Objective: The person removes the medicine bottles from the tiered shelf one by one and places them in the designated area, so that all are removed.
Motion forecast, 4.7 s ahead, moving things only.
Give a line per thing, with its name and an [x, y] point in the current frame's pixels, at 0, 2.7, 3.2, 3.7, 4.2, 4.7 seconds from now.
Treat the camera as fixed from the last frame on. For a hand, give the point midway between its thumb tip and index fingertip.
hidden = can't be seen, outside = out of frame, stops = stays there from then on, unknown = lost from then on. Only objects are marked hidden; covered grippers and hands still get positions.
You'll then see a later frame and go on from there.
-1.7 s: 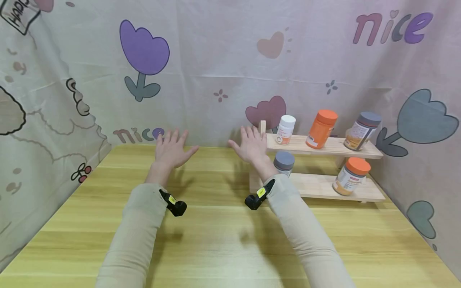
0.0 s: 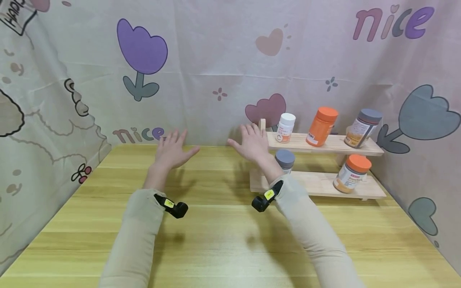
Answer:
two-tier wooden shelf: [319, 164] [312, 164] [299, 165] [277, 166] [250, 167] [235, 167]
grey-lidded medicine bottle: [362, 129] [359, 130] [346, 131] [324, 130] [296, 130] [280, 131]
all-orange medicine bottle: [322, 127] [317, 128] [304, 128] [282, 128] [253, 129] [237, 130]
small white medicine bottle: [286, 128] [280, 129] [267, 129] [245, 130] [217, 131] [201, 131]
left hand: [187, 137] [249, 180] [234, 181] [211, 183] [183, 185] [166, 187]

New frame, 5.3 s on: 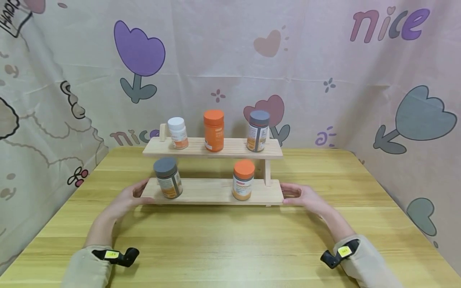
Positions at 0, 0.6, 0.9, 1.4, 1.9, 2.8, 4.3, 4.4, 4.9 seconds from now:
grey-lidded medicine bottle: [258, 131] [248, 130] [248, 130] [248, 130] [247, 130] [253, 129] [296, 158] [296, 160] [294, 163]
all-orange medicine bottle: [214, 131] [204, 129] stops
right hand: [278, 194] [268, 192] [276, 177] [276, 139] [245, 126] [249, 124] [296, 156] [295, 157] [295, 160]

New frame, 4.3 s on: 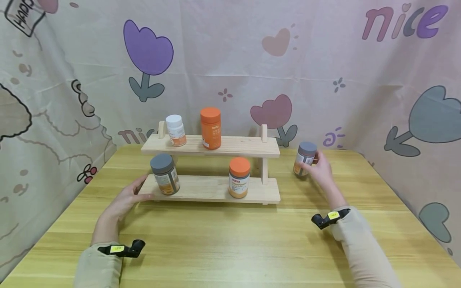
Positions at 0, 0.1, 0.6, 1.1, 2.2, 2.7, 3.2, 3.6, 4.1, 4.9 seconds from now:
right hand: [303, 157] [303, 158] [303, 161] [304, 161] [310, 136] [283, 121] [250, 118] [229, 119] [211, 120] [204, 124]

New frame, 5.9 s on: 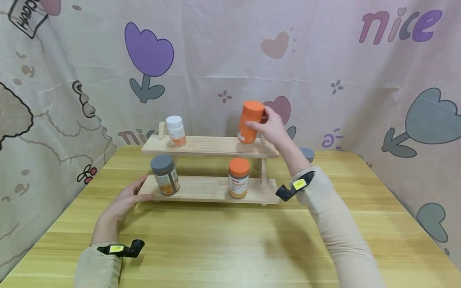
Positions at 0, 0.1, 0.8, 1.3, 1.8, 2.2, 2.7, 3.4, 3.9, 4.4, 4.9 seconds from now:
all-orange medicine bottle: [250, 122] [256, 122] [307, 128] [334, 138] [338, 155] [332, 162] [329, 165] stops
right hand: [247, 116] [253, 115] [305, 123] [334, 132] [339, 150] [332, 157] [329, 160] [331, 162] [340, 152] [334, 134] [299, 118]

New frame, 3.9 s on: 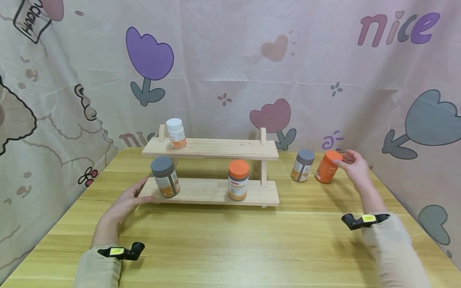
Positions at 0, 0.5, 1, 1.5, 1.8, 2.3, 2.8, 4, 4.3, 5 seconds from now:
right hand: [340, 154] [333, 136] [298, 119] [253, 112] [227, 112] [197, 116] [181, 125] [171, 132] [170, 133] [168, 134]

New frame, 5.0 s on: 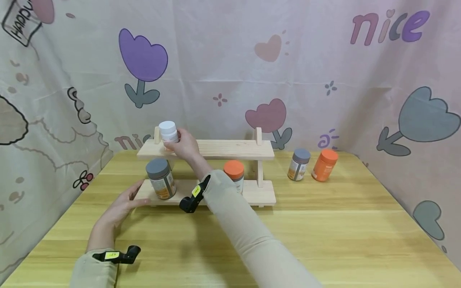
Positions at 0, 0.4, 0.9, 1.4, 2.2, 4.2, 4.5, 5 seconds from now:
small white medicine bottle: [169, 136] [172, 135] [181, 123] [207, 112] [260, 115] [359, 161] [353, 169] [351, 172]
right hand: [163, 136] [164, 136] [173, 124] [200, 112] [255, 114] [357, 163] [351, 169] [347, 172]

